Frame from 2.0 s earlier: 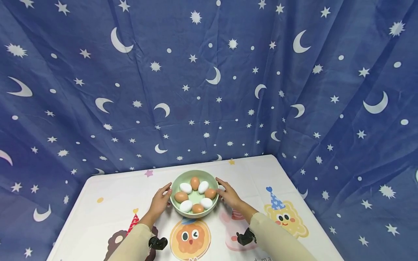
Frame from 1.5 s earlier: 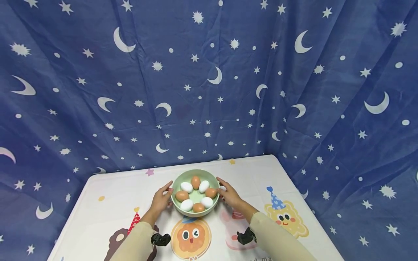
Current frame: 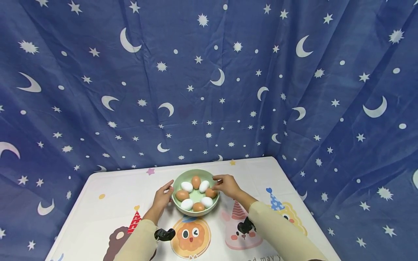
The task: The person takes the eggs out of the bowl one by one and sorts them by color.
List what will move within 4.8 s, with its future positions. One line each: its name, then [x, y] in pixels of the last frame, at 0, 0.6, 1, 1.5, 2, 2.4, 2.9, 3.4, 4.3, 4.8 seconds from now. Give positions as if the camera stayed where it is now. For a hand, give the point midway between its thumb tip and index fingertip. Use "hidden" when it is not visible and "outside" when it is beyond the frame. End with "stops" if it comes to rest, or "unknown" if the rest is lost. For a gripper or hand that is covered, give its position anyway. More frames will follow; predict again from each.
brown egg: [211, 193] [211, 193] [210, 193] [209, 193] [209, 193] [208, 192] [209, 190] [208, 187] [225, 175] [228, 181]
right hand: [211, 183] [208, 188] [209, 191] [210, 194] [210, 194] [210, 194] [208, 190] [208, 185] [225, 174] [229, 180]

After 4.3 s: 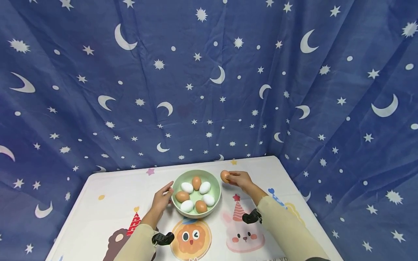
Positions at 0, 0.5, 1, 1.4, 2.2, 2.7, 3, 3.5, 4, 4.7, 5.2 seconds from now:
right hand: [226, 175] [231, 180] [230, 181] [229, 181] [236, 175] [219, 178] [205, 188] [198, 199] [203, 203] [203, 206] [199, 205]

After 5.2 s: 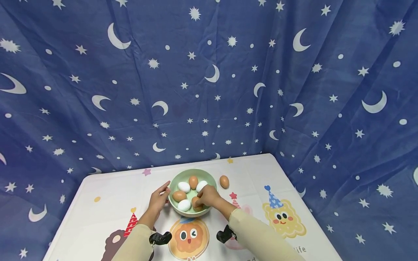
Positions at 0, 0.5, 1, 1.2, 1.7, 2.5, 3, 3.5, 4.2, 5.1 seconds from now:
brown egg: [197, 202] [200, 192] [217, 178] [227, 174] [234, 176] [233, 180] stops
right hand: [195, 203] [198, 191] [217, 176] [226, 172] [234, 174] [233, 178] [233, 177] [238, 171] [209, 165] [192, 176]

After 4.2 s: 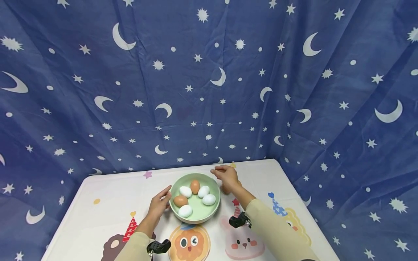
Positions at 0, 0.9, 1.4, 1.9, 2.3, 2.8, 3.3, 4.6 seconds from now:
brown egg: [195, 187] [194, 188] [195, 187] [195, 187] [195, 186] [198, 184] [204, 186] [248, 180]
right hand: [213, 169] [195, 181] [194, 185] [195, 185] [196, 183] [198, 182] [204, 184] [247, 179]

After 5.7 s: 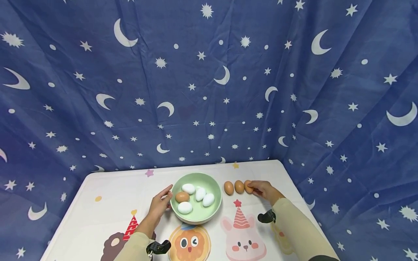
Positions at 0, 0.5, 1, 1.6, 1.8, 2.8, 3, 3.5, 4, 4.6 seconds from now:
right hand: [248, 185] [248, 185] [253, 180] [232, 169] [216, 169] [182, 193] stops

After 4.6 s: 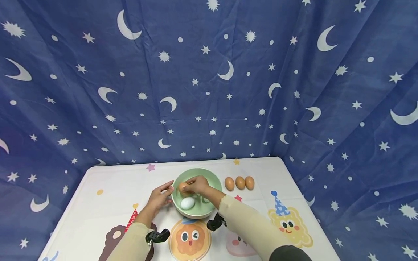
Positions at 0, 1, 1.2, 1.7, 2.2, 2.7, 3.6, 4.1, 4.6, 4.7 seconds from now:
brown egg: [184, 187] [218, 174] [228, 172] [252, 173] [261, 177] [259, 182] stops
right hand: [183, 187] [218, 173] [228, 171] [251, 172] [261, 177] [259, 181] [261, 178] [247, 170] [219, 180] [215, 182]

